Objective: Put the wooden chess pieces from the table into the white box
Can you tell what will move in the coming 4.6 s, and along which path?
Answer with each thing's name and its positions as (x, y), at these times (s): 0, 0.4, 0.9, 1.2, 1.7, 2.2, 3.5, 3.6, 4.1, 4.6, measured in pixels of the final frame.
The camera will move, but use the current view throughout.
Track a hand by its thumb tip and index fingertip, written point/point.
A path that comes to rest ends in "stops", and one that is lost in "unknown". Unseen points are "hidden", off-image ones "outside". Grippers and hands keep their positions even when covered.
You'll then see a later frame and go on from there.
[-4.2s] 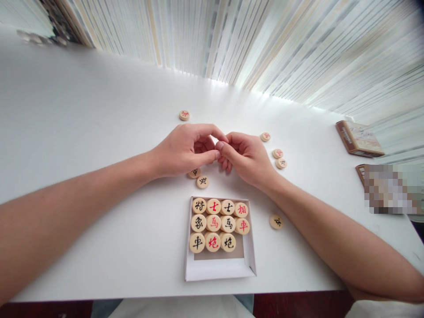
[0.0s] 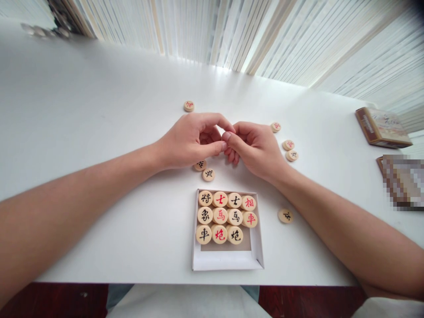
left hand: (229, 149)/(234, 143) (229, 149)/(235, 143) (227, 149)/(234, 141) (226, 149)/(234, 141) (227, 149)/(235, 140) (227, 149)/(233, 143) (235, 151)/(233, 140) (235, 151)/(234, 141) (239, 153)/(235, 140) (228, 149)/(234, 137)

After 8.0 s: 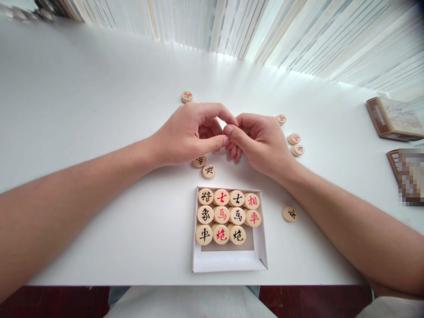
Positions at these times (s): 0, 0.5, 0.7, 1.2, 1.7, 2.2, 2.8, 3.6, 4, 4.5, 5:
round wooden chess piece with red soldier character: hidden hidden hidden hidden (228, 132) (226, 133) (224, 134) (225, 120) (222, 124) (222, 126) (266, 176)
left hand: (232, 143)/(236, 133) (230, 143)/(236, 133) (230, 143)/(236, 131) (228, 142)/(236, 130) (230, 141)/(236, 130) (225, 132)/(231, 132) (222, 132)/(228, 133) (232, 134)/(228, 122) (228, 125)/(228, 122) (228, 130)/(228, 120) (226, 125)/(228, 122)
right hand: (216, 128)/(229, 143) (216, 128)/(228, 143) (216, 130)/(228, 142) (218, 128)/(228, 140) (222, 135)/(228, 137) (213, 148)/(224, 137) (217, 142)/(223, 136) (223, 131)/(227, 122) (224, 131)/(222, 123) (214, 137)/(221, 125) (263, 189)/(265, 174)

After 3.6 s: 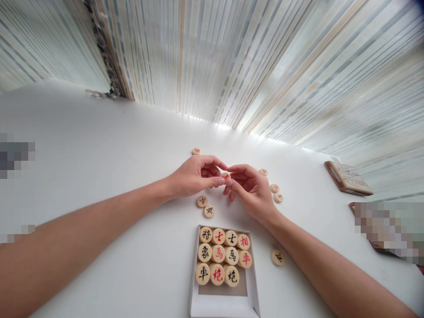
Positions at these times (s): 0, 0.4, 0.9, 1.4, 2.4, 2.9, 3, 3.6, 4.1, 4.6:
round wooden chess piece with red soldier character: (226, 175) (224, 177) (224, 179) (254, 220) (246, 278) stops
left hand: (230, 184)/(227, 174) (227, 177)/(227, 174) (227, 180)/(228, 172) (226, 177)/(227, 173) (225, 177)/(227, 176) (224, 177)/(227, 175) (224, 177)/(227, 175) (212, 160)/(213, 162) (207, 154)/(208, 162) (209, 155)/(209, 164)
right hand: (224, 182)/(226, 174) (225, 181)/(223, 174) (217, 186)/(222, 176) (253, 230)/(254, 219) (250, 286)/(248, 285) (250, 287)/(246, 260) (250, 288)/(245, 260) (284, 202)/(278, 196) (277, 184)/(281, 181) (265, 184)/(270, 184)

